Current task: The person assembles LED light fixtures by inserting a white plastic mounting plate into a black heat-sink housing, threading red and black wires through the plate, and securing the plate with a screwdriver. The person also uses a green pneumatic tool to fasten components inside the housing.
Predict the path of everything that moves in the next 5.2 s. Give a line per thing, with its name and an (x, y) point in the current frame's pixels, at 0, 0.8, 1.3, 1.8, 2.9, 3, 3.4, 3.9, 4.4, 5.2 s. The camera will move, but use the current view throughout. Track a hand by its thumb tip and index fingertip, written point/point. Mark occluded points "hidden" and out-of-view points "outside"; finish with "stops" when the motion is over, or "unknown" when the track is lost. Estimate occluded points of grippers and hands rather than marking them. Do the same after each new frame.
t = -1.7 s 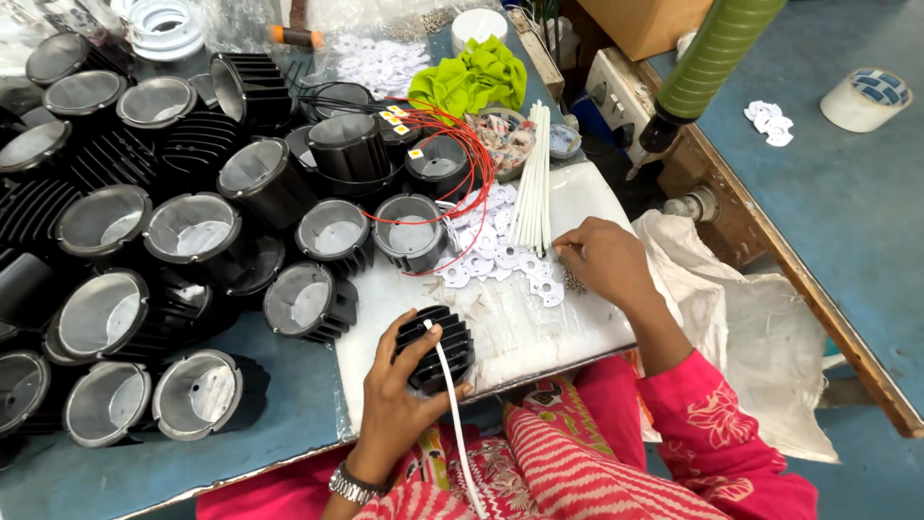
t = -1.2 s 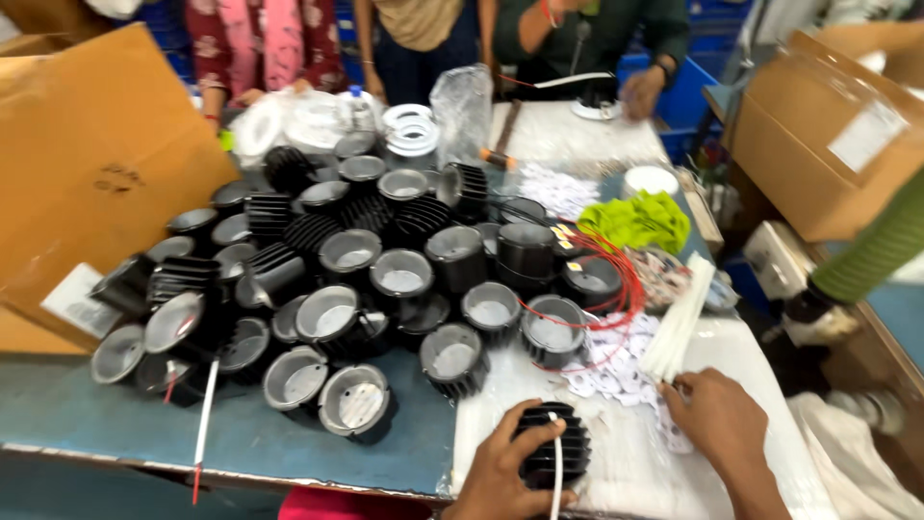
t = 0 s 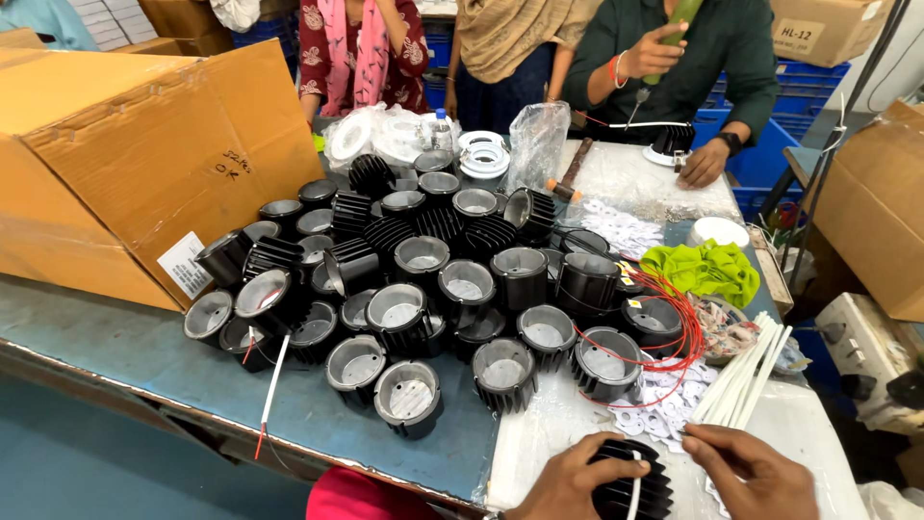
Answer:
black finned housing with white-sleeved wires: (630, 481) (622, 485) (621, 485) (621, 486) (618, 487) (617, 489) (617, 490) (617, 490) (618, 489) (616, 496)
left hand: (627, 516)/(636, 468) outside/(630, 481) outside/(628, 481) outside/(630, 480) outside/(628, 481) outside/(630, 482) outside/(632, 482) outside/(632, 483) outside/(633, 482) outside/(625, 485)
right hand: (692, 446)/(693, 430) (649, 479)/(635, 457) (649, 479)/(632, 454) (645, 474)/(633, 451) (636, 462)/(630, 444) (637, 463)/(629, 445) (636, 465)/(624, 444) (636, 464)/(623, 448) (638, 460)/(627, 445) (636, 470)/(625, 455)

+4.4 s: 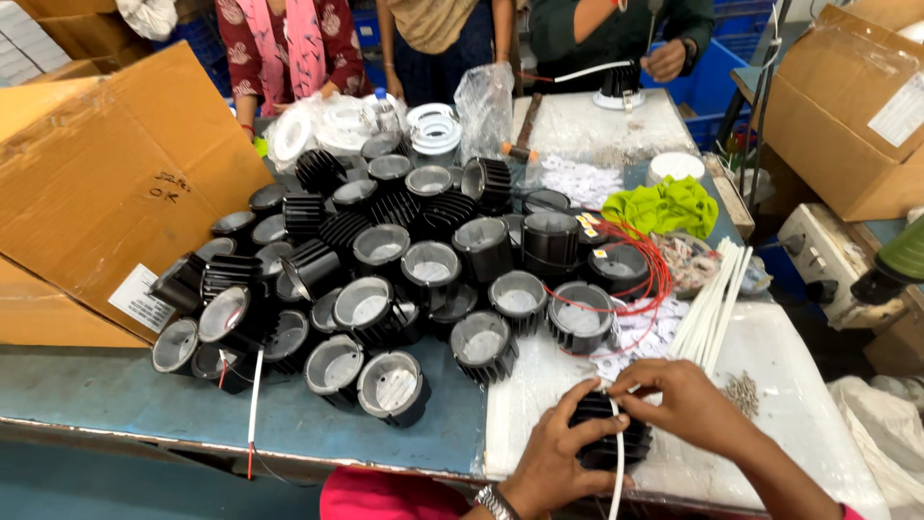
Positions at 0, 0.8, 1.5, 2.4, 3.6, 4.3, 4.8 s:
green powered screwdriver: (898, 264) (898, 264) (898, 264) (898, 264) (820, 258) (748, 253) (748, 255)
left hand: (627, 487)/(622, 421) (626, 494)/(614, 426) (608, 478)/(606, 415) (609, 403)/(607, 397) stops
right hand: (624, 400)/(613, 388) (622, 410)/(610, 398) (626, 412)/(611, 398) (633, 403)/(619, 363) (907, 265)/(829, 235) (891, 310)/(728, 298) (870, 329)/(722, 297)

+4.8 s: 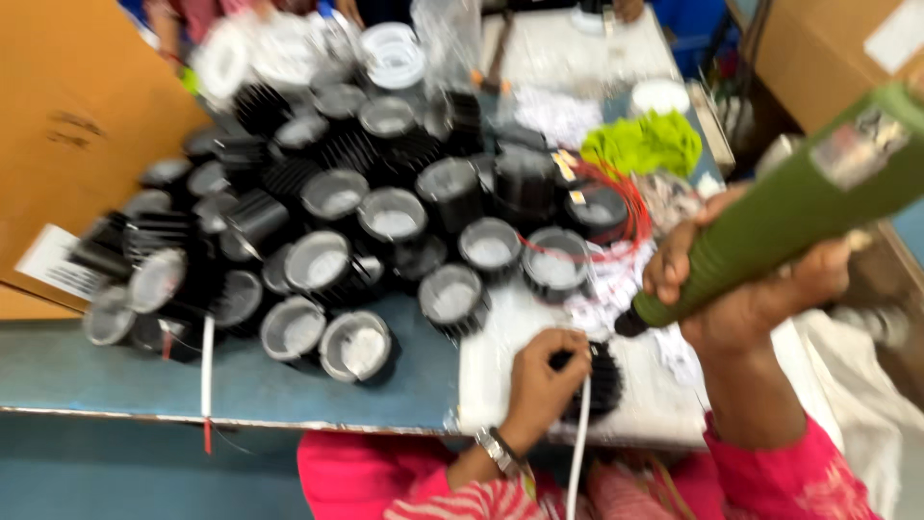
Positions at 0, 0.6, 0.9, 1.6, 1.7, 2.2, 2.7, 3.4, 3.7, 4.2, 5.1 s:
green powered screwdriver: (772, 214) (765, 229) (751, 231) (727, 231) (725, 231) (729, 228) (738, 208) (741, 204) (736, 205) (732, 204) (724, 221)
left hand: (583, 358)/(580, 349) (579, 360)/(576, 353) (580, 361)/(577, 356) (579, 361)/(575, 357) (578, 363)/(575, 358) (591, 359)/(579, 344) (595, 369)/(580, 342) (594, 367)/(579, 342) (594, 366)/(578, 343) (595, 367)/(578, 346) (598, 376)/(579, 352)
right hand: (863, 279)/(707, 244) (848, 279)/(692, 247) (817, 281)/(678, 241) (787, 288)/(639, 266) (782, 292)/(639, 266) (792, 268)/(656, 258) (803, 243)/(667, 236) (804, 234)/(666, 232) (798, 236)/(661, 234) (812, 238)/(656, 220) (825, 256)/(666, 240)

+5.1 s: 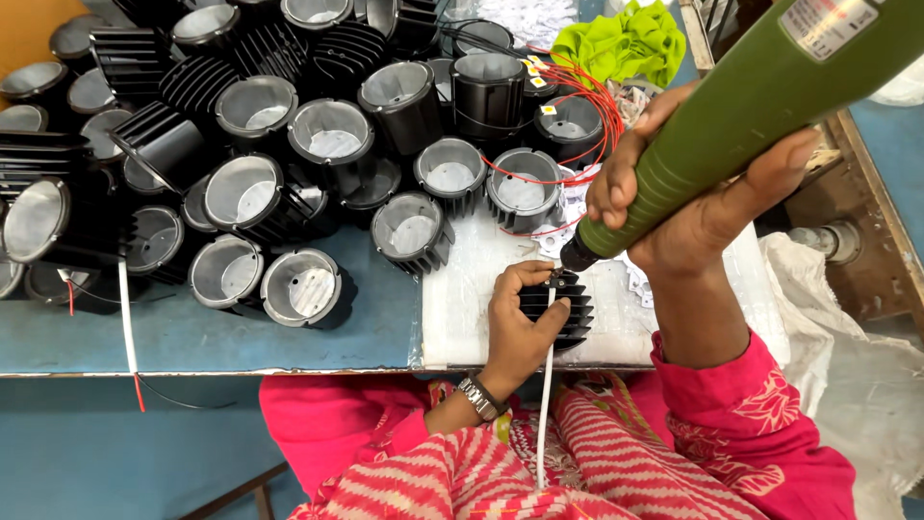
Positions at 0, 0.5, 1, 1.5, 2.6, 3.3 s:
black finned housing with white-sleeved wires: (554, 311) (556, 313) (558, 317) (556, 297) (552, 298) (520, 255)
green powered screwdriver: (729, 123) (701, 122) (658, 121) (668, 114) (824, 194) hidden
left hand: (564, 302)/(545, 279) (564, 303)/(544, 280) (563, 305)/(541, 281) (564, 296)/(543, 264) (548, 359)/(555, 277) (469, 259)/(511, 229)
right hand: (826, 167)/(647, 154) (786, 175)/(619, 162) (719, 185)/(577, 172) (717, 167)/(590, 154) (835, 230)/(764, 188) (619, 291)/(723, 249)

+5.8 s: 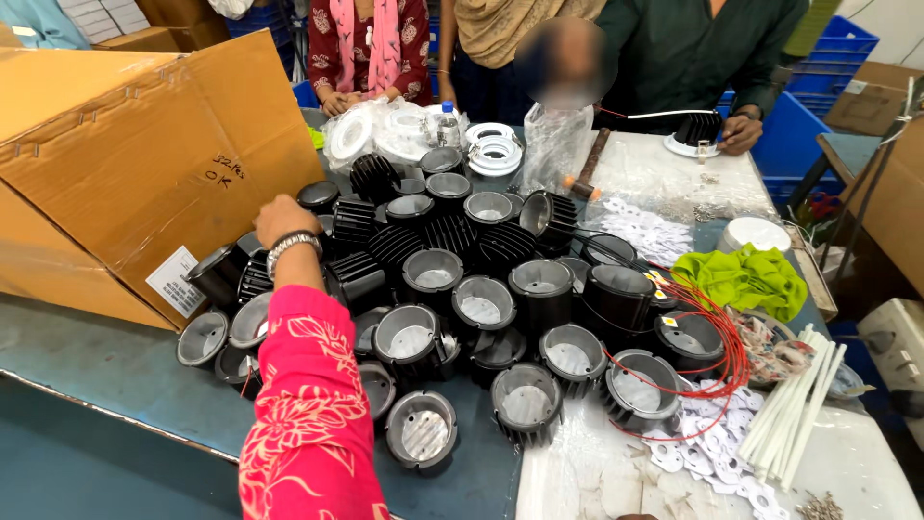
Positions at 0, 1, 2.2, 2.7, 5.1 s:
black housing with silver interior: (527, 403) (527, 403) (665, 471) outside outside
left hand: (315, 207)/(297, 202) outside outside/(638, 509) outside outside

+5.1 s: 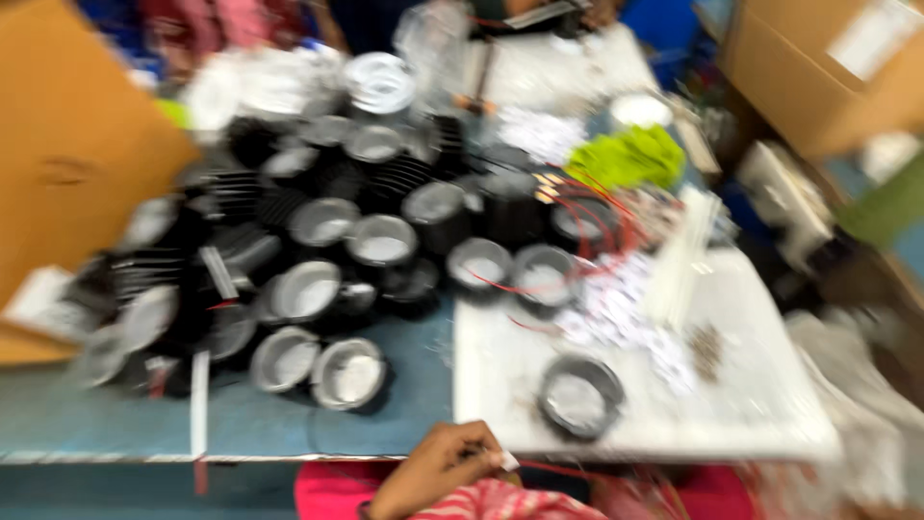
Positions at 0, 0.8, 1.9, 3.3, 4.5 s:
LED chip with red and black wires: (508, 462) (565, 482) (608, 464) (601, 444) hidden
white plastic mounting plate: hidden hidden (599, 365) (601, 440) (602, 420)
left hand: (497, 460)/(494, 462) (557, 480)/(551, 483) (596, 466)/(590, 455) (587, 447)/(580, 437) (590, 426)/(582, 425)

